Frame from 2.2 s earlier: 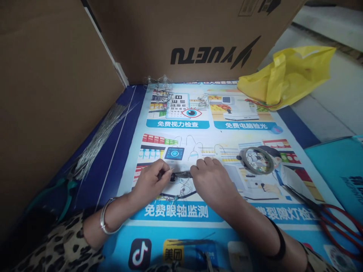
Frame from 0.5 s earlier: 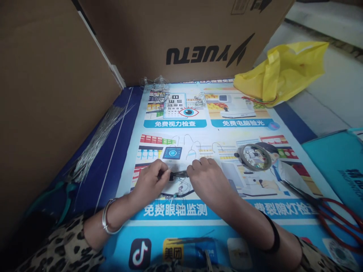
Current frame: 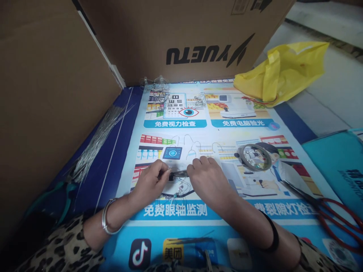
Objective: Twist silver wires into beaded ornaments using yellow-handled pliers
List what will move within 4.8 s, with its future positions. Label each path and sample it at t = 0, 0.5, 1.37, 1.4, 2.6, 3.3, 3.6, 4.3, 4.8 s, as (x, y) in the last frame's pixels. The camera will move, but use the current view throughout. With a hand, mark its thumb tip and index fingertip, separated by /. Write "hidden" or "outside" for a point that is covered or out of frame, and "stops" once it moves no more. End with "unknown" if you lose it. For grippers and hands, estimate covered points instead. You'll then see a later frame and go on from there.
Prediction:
left hand: (169, 170)/(167, 175) (169, 171)/(168, 174) (168, 171)/(168, 174) (168, 171)/(168, 174) (166, 173)/(170, 178) (168, 175)/(169, 180) (168, 178)/(171, 179) (168, 173)/(167, 176) (168, 174)/(166, 180)

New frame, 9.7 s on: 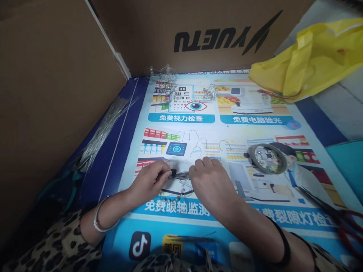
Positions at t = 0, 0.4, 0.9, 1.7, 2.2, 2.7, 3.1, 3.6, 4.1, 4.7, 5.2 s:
small metal pliers: (185, 175) (185, 176) (183, 175) (184, 175) (184, 176) (184, 175) (190, 183) (190, 178) (191, 174) (198, 165) (197, 168)
beaded silver wire ornament: (175, 188) (176, 188) (175, 188) (175, 189) (175, 189) (175, 188) (174, 188) (175, 185) (176, 183) (178, 178) (177, 179)
left hand: (169, 172)/(168, 176) (169, 173)/(169, 176) (168, 173)/(169, 177) (168, 173)/(170, 177) (168, 174)/(170, 177) (168, 173)/(169, 176) (168, 171)/(169, 173) (169, 171)/(172, 172) (170, 174)/(172, 176) (172, 173)/(173, 178) (172, 174)/(179, 174)
right hand: (201, 175)/(198, 179) (200, 175)/(197, 177) (201, 176)/(197, 179) (201, 175)/(198, 179) (202, 176)/(198, 180) (203, 176)/(199, 179) (207, 183)/(203, 186) (209, 179)/(204, 182) (207, 175)/(204, 178) (209, 164)/(208, 167) (212, 166)/(209, 171)

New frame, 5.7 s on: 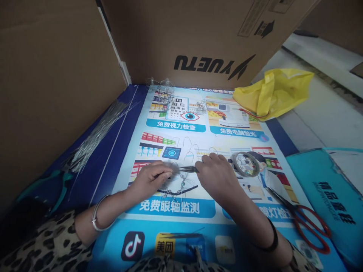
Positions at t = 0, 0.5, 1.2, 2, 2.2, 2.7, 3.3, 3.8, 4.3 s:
small metal pliers: (191, 169) (190, 177) (189, 177) (185, 177) (184, 176) (181, 175) stops
left hand: (171, 173)/(174, 176) (173, 176)/(176, 177) (175, 181)/(178, 185) (168, 176)/(171, 178) (167, 175)/(168, 178) (167, 173)/(169, 174) (164, 176)/(173, 175) (163, 177)/(173, 176) (163, 179)/(175, 178)
right hand: (201, 170)/(200, 174) (204, 175)/(202, 180) (203, 177)/(200, 181) (199, 177)/(196, 181) (197, 176)/(195, 180) (194, 174)/(192, 177) stops

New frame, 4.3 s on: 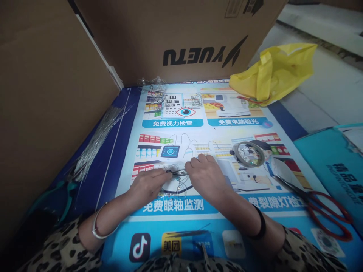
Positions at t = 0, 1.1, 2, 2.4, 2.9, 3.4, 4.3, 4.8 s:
left hand: (162, 180)/(174, 177) (165, 174)/(169, 173) (164, 173)/(165, 177) (164, 173)/(168, 175) stops

